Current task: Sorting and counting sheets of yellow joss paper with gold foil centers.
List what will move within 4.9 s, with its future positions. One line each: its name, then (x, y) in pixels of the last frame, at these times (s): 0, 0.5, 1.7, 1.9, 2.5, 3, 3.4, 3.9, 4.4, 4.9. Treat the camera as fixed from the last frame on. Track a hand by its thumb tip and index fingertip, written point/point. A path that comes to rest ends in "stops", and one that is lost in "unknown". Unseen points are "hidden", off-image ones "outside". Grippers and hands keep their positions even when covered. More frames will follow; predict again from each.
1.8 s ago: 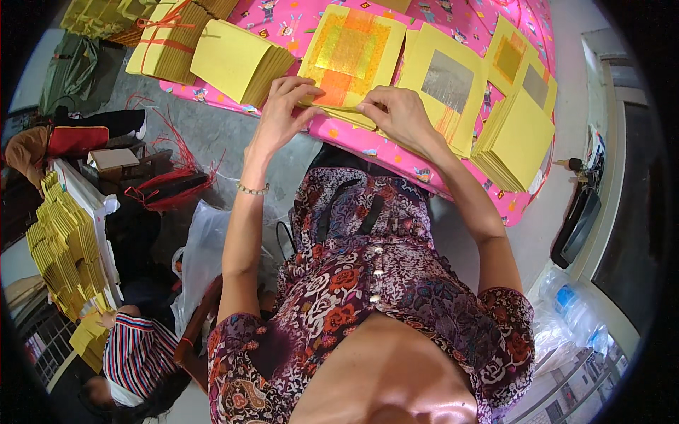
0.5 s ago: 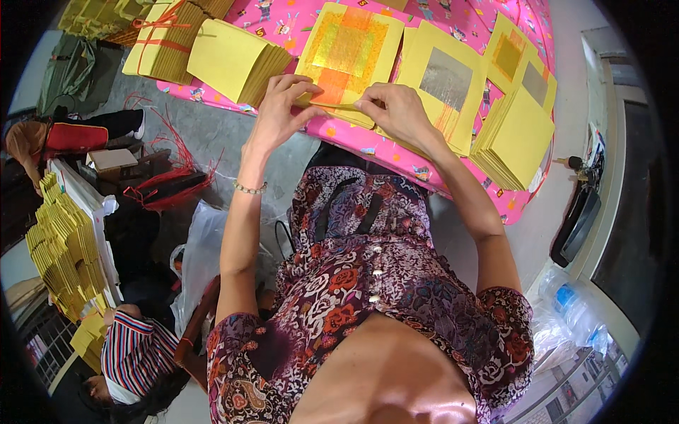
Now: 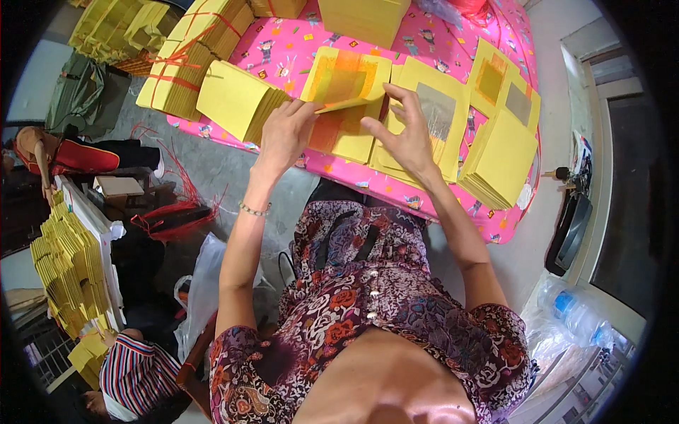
first bunch of yellow gold-foil joss paper: (346, 83) (360, 97) (363, 110) (364, 110) (378, 120) (379, 128) (373, 117) (371, 116) (363, 128) (357, 120)
left hand: (313, 122)/(320, 109) (334, 121)/(341, 104) (346, 97)/(349, 87) (352, 98)/(348, 83) (362, 118)/(353, 88) (363, 122)/(356, 92) (360, 103)/(361, 87) (357, 104)/(358, 89) (349, 114)/(348, 93) unknown
right hand: (365, 123)/(385, 90) (362, 133)/(367, 89) (375, 105)/(368, 97) (375, 106)/(370, 96) (395, 116)/(394, 93) (400, 109)/(392, 97) (386, 96)/(379, 91) (383, 96)/(377, 93) (394, 90)/(387, 99) (380, 112)/(377, 124)

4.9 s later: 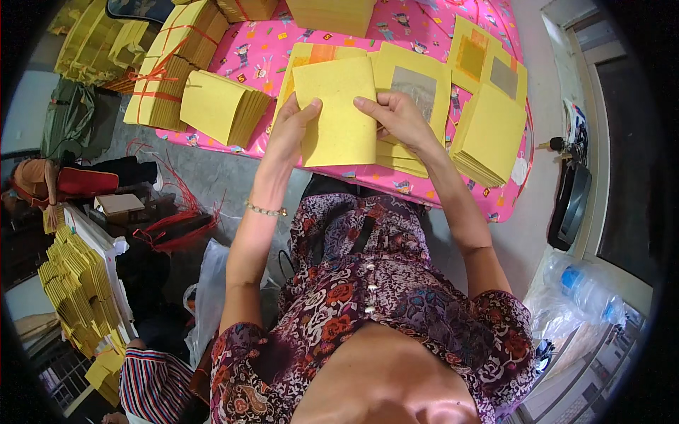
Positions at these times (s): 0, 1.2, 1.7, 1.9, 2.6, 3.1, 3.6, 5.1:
first bunch of yellow gold-foil joss paper: (336, 111) (339, 105) (344, 126) (337, 127) (203, 107) (208, 103) stops
right hand: (358, 101)/(358, 114) (369, 105)/(366, 115) (378, 82)/(372, 90) (375, 83)/(370, 89) (230, 87)/(244, 81) (227, 86)/(239, 78) (232, 87)/(243, 76) (339, 156)/(339, 137)

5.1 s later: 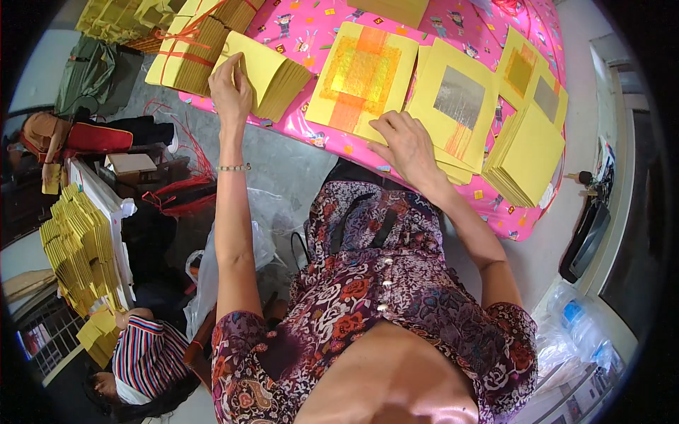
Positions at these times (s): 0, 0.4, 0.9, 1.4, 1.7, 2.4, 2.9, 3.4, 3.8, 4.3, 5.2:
second bunch of yellow gold-foil joss paper: (362, 77) (362, 77) (362, 77) (362, 77) (362, 77) (362, 77) (365, 76) (366, 76) (365, 64) (359, 86) (389, 92)
left hand: (238, 70)/(239, 54) (232, 70)/(235, 54) (237, 68)/(238, 53) (301, 113)/(301, 95) (332, 131)/(335, 108) (331, 127)/(335, 110) (332, 126)/(334, 109) (339, 126)/(341, 105) (336, 109)/(351, 94) (304, 103)/(302, 90) (373, 108)/(371, 78)
right hand: (374, 146)/(378, 126) (376, 144)/(377, 126) (376, 145)/(376, 127) (376, 143)/(381, 135) (375, 138)/(381, 135) (378, 127)/(382, 131) (378, 128)/(384, 128) (379, 126)/(384, 128) (388, 111)/(397, 93) (398, 74)/(421, 40) (425, 70)/(378, 59)

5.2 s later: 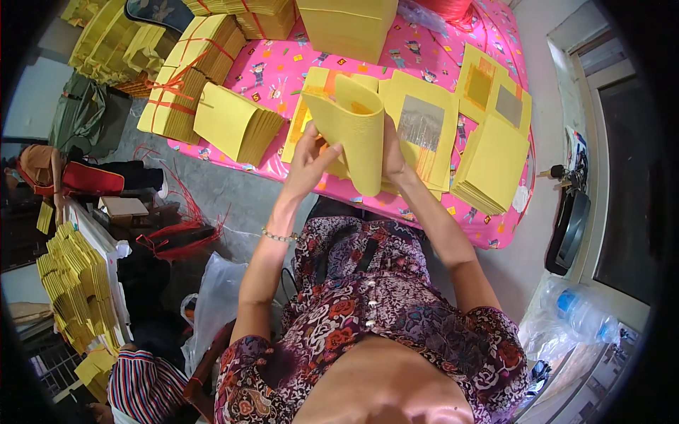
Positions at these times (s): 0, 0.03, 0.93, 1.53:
second bunch of yellow gold-foil joss paper: (353, 129) (355, 130) (368, 124) (372, 127)
left hand: (340, 146)/(337, 119) (343, 145)/(340, 119) (349, 109)/(346, 101) (356, 114)/(362, 102)
right hand: (382, 105)/(341, 100) (384, 107)/(344, 103) (379, 122)/(375, 110) (382, 129)/(378, 113)

